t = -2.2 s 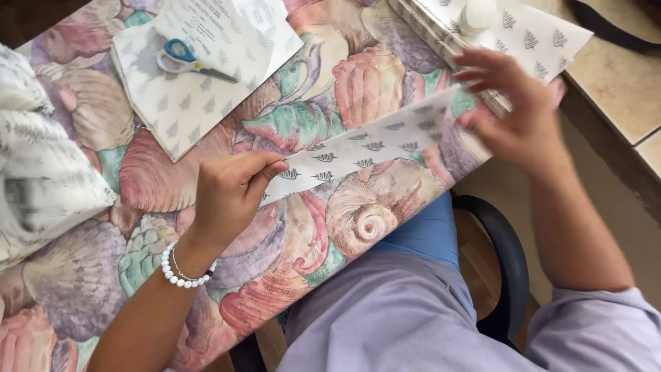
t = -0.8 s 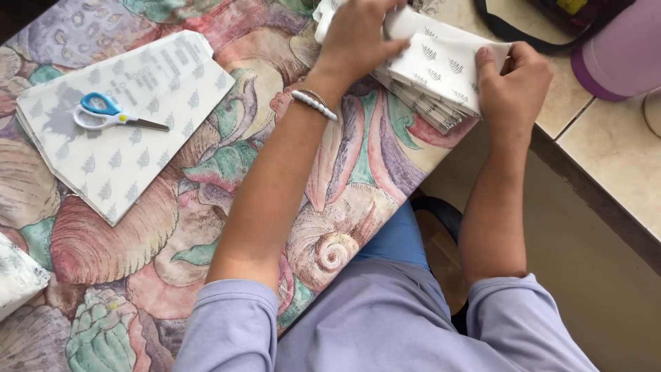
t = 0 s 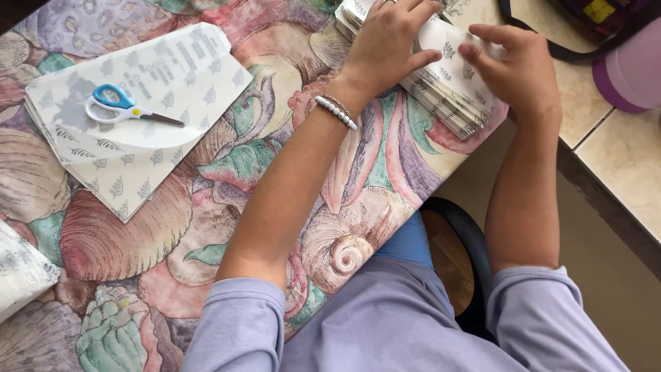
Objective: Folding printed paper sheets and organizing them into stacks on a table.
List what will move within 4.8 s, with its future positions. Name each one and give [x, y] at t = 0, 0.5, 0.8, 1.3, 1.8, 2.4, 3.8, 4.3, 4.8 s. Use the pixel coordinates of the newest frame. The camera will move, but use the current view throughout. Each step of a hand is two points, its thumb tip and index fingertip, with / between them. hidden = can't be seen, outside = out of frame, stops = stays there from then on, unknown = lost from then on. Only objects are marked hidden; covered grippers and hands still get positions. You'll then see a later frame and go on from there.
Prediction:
leaf-printed white paper sheet: [450, 54] [458, 71] stops
leaf-printed white paper sheet: [134, 103] [134, 103] [134, 103] [140, 122] [146, 128] [130, 144] [229, 168] [268, 168] [291, 174]
left hand: [442, 57]/[439, 9] [160, 145]/[144, 148] [154, 211]/[126, 188] [123, 189]/[113, 198] [128, 193]/[117, 194] [23, 209]/[47, 189] [154, 212]/[150, 191] [172, 215]/[167, 197] [197, 231]/[202, 212]
right hand: [460, 47]/[470, 31] [218, 139]/[202, 83] [140, 140]/[74, 110] [144, 171]/[91, 155] [143, 184]/[83, 141] [126, 198]/[135, 192] [306, 155]/[306, 117] [354, 152]/[368, 137] [366, 173]/[387, 152]

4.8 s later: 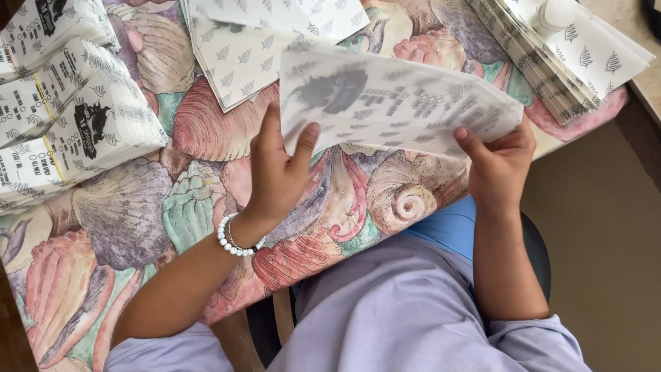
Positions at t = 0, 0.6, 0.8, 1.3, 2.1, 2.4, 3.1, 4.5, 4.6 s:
leaf-printed white paper sheet: [387, 103] [378, 104] [372, 102] [373, 95] [375, 97] [364, 93] [391, 202] [356, 102] [356, 91]
left hand: [304, 116]/[308, 106] [292, 118]/[299, 111] [279, 114]/[291, 115] [279, 104]/[286, 113] [286, 112]/[294, 113] [284, 114]/[291, 125] [269, 169]/[259, 132] [294, 114]/[300, 99] [286, 104]/[286, 85]
right hand: [456, 123]/[482, 108] [448, 131]/[496, 96] [449, 128]/[491, 97] [448, 121]/[489, 83] [474, 118]/[535, 76] [423, 68]/[434, 50] [388, 126]/[384, 128] [448, 118]/[477, 23] [440, 117]/[484, 30]

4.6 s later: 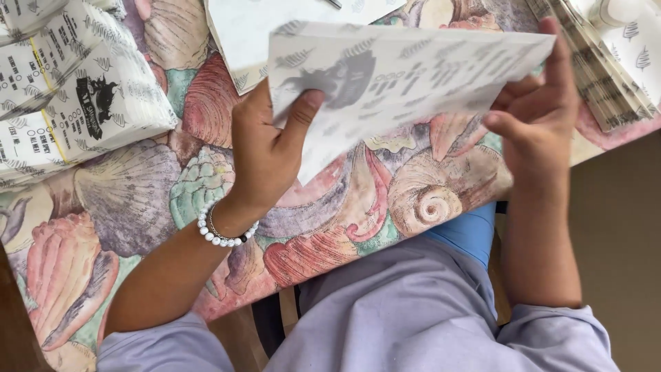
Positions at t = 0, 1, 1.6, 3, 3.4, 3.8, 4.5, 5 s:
leaf-printed white paper sheet: [393, 83] [406, 96] [392, 95] [386, 169] [384, 170] [382, 170] [395, 177] [400, 169]
left hand: [319, 96]/[318, 72] [308, 108]/[318, 99] [307, 113]/[319, 120] [311, 103]/[322, 99] [324, 103]/[317, 109] [324, 99]/[318, 110] [323, 134]/[342, 108] [329, 133]/[348, 105]
right hand: [481, 117]/[544, 20] [512, 114]/[589, 58] [451, 46]/[455, 51] [384, 106]/[363, 99] [396, 106]/[352, 108] [390, 107]/[346, 105] [391, 105]/[342, 108] [470, 94]/[432, 94]

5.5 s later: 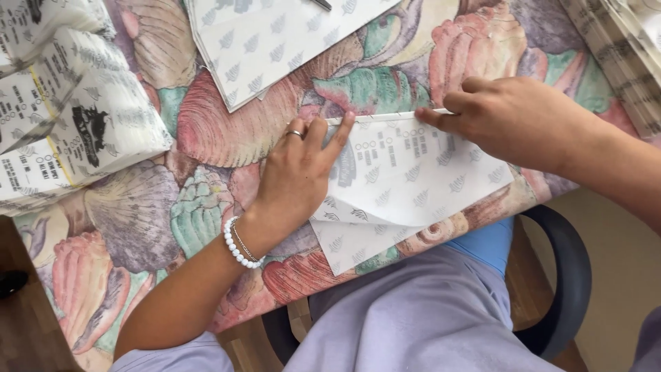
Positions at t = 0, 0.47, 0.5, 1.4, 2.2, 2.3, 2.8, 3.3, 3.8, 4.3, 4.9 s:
left hand: [320, 150]/[350, 115] [321, 152]/[362, 113] [325, 155]/[367, 113] [333, 148]/[368, 110] [332, 141]/[355, 109] [325, 134]/[351, 110] [335, 145]/[361, 115] [333, 139]/[359, 114] [319, 137]/[344, 117] [328, 143]/[351, 120] [397, 146]/[403, 104]
right hand: [480, 113]/[420, 109] [469, 118]/[404, 109] [469, 118]/[403, 107] [494, 115]/[466, 106] [457, 118]/[454, 111] [462, 120]/[458, 113] [406, 128]/[393, 111] [422, 114]/[411, 105] [456, 131]/[433, 122] [474, 129]/[442, 117] [499, 112]/[478, 106]

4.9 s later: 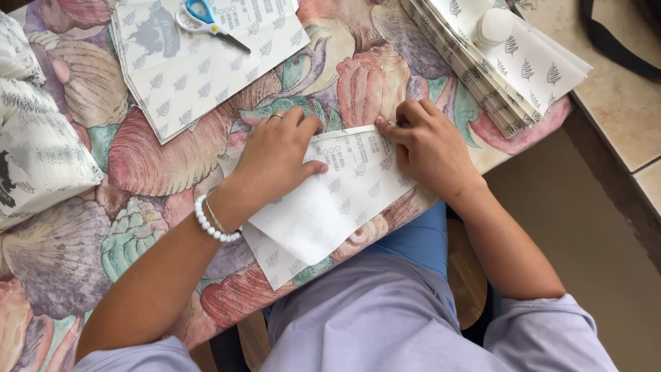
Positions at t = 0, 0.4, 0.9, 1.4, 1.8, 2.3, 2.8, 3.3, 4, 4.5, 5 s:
leaf-printed white paper sheet: [330, 196] [346, 147] [290, 89] [354, 140] [327, 156] [301, 154] [328, 169] [323, 171] stops
left hand: [318, 167]/[316, 130] [317, 128]/[298, 122] [240, 134]/[245, 116] [162, 161]/[224, 114] [229, 159]/[240, 140] [230, 166]/[236, 159] [250, 221]/[257, 208] [250, 221]/[259, 214] [251, 221]/[249, 223] stops
right hand: [396, 131]/[379, 128] [417, 109]/[460, 28] [328, 119]/[337, 101] [370, 133]/[373, 127] [324, 130]/[336, 126] [303, 179]/[301, 169] [295, 230]/[289, 219] [280, 216]/[279, 217] [318, 206]/[306, 201] [330, 199]/[320, 197] [353, 194]/[347, 190]

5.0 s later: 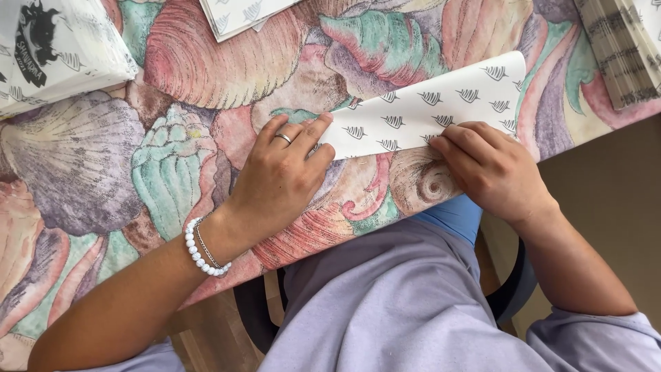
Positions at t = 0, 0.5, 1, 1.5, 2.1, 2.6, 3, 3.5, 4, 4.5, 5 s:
left hand: [322, 153]/[322, 156] [322, 155]/[326, 164] [332, 162]/[342, 154] [319, 150]/[335, 148] [315, 155]/[331, 160] [316, 162]/[367, 147] [355, 155]/[364, 157] [346, 159]/[366, 144] [335, 158]/[380, 151] [332, 159]/[389, 147] [326, 159]/[370, 148]
right hand: [444, 145]/[436, 139] [409, 151]/[395, 145] [416, 150]/[404, 144] [421, 153]/[410, 144] [382, 121]/[371, 110] [473, 106]/[460, 109] [455, 141]/[447, 135] [390, 143]/[376, 101] [499, 51]/[517, 80] [459, 143]/[447, 139] [389, 129]/[383, 101]

